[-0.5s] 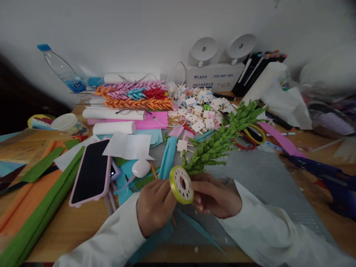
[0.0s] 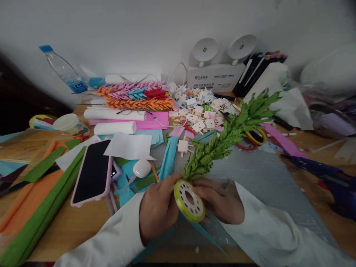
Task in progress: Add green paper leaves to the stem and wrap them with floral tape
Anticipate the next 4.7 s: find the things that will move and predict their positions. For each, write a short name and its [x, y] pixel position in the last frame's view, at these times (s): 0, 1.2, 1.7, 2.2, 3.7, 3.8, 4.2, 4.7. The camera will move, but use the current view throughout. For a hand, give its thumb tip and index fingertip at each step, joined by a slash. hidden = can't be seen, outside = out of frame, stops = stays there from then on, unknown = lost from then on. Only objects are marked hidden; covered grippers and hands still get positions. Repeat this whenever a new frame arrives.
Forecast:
green paper leaf stem: [227, 137] [221, 116] [198, 125] [202, 121] [195, 108] [197, 108] [219, 125] [230, 131]
yellow-green tape roll: [189, 200] [196, 218] [190, 200] [175, 185] [160, 181] [160, 183] [171, 191] [179, 193]
red and yellow handled scissors: [247, 135] [247, 135] [247, 135] [247, 135] [238, 171] [236, 174] [229, 184] [232, 186]
left hand: [177, 190]/[185, 178] [179, 182]/[180, 194] [178, 175]/[179, 190] [171, 175]/[177, 174] [159, 169]/[164, 161] [159, 171]/[165, 163] [168, 177]/[176, 170] [173, 181]/[183, 173]
right hand: [191, 188]/[192, 200] [191, 198]/[193, 212] [190, 189]/[191, 200] [229, 147]/[222, 143] [226, 168]/[242, 171] unknown

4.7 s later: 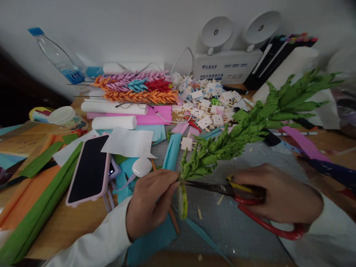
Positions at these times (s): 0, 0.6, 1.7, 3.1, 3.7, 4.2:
green paper leaf stem: [248, 130] [257, 140] [259, 134] [259, 130] [270, 147] [206, 106]
yellow-green tape roll: [182, 201] [190, 203] [183, 205] [183, 207] [197, 203] [197, 203]
red and yellow handled scissors: [245, 194] [242, 197] [234, 193] [233, 192] [236, 194] [247, 169]
left hand: [175, 186]/[187, 178] [177, 190]/[189, 182] [176, 186]/[185, 183] [171, 186]/[182, 178] [174, 191]/[189, 183] [166, 175]/[176, 185]
right hand: [241, 197]/[248, 198] [240, 198]/[245, 201] [221, 200]/[229, 190] [220, 193]/[231, 187] [224, 188]/[232, 189] [241, 170]/[246, 164]

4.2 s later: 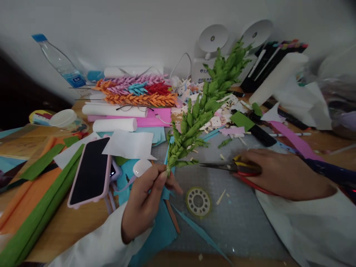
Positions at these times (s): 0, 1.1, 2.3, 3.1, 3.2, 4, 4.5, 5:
green paper leaf stem: [204, 109] [224, 134] [222, 139] [221, 127] [223, 125] [234, 121] [236, 122] [244, 124]
red and yellow handled scissors: [245, 169] [255, 173] stops
left hand: [167, 175]/[177, 185] [173, 192]/[178, 188] [178, 191]/[183, 181] [185, 188]/[188, 206] [186, 190]/[190, 208] [193, 195]/[194, 217] [188, 204]/[181, 231] [188, 216]/[180, 245]

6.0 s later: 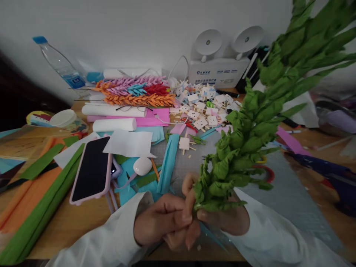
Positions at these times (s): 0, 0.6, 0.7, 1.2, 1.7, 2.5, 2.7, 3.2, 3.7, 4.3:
green paper leaf stem: [259, 119] [265, 129] [266, 125] [262, 133] [252, 139] [233, 116] [252, 120] [252, 120] [259, 112] [240, 113]
left hand: [192, 211]/[184, 244] [194, 216]/[186, 246] [194, 214]/[187, 245] [183, 188]/[187, 182] [190, 195]/[192, 183] [186, 192]/[183, 222] [190, 199]/[184, 232] [189, 198]/[181, 230] [189, 199]/[184, 230] [185, 184]/[186, 200]
right hand: [195, 218]/[188, 220] [199, 223]/[199, 225] [200, 221]/[200, 223] [185, 206]/[190, 206] [178, 209]/[187, 208] [206, 177]/[188, 173] [209, 187]/[198, 185] [205, 193]/[190, 183] [197, 191]/[191, 193] [191, 179]/[191, 187]

